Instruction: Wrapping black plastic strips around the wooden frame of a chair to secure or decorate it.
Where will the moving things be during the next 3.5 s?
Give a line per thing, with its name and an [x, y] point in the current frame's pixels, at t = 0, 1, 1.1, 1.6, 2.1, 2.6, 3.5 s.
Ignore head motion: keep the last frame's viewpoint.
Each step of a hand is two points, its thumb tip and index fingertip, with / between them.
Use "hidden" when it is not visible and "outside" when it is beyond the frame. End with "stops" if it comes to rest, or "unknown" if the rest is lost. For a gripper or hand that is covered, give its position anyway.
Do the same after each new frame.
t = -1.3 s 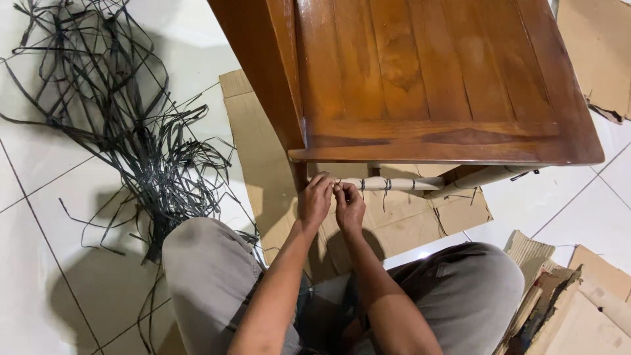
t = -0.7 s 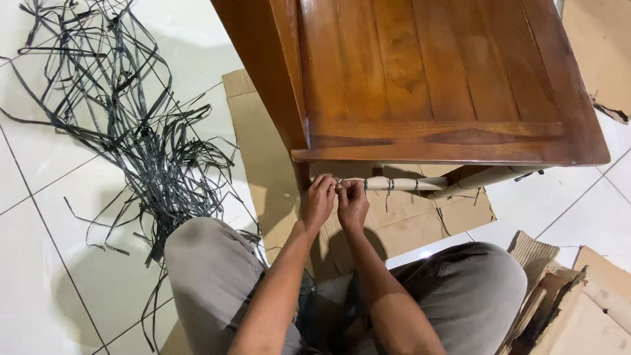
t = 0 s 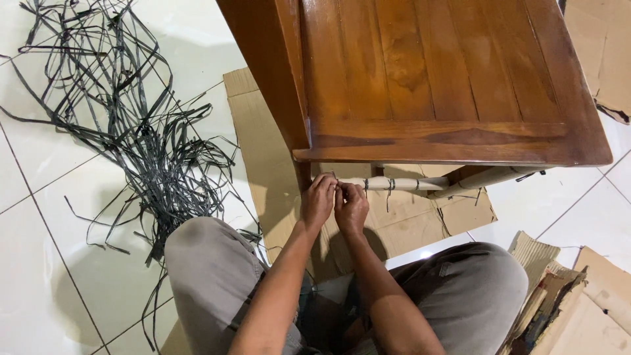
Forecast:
right hand: [338, 188]/[339, 188] [337, 187]/[338, 187] [338, 187]/[337, 187] [337, 187]/[337, 186] [338, 188]/[338, 187] [339, 193]/[339, 194] [340, 202]/[338, 204]

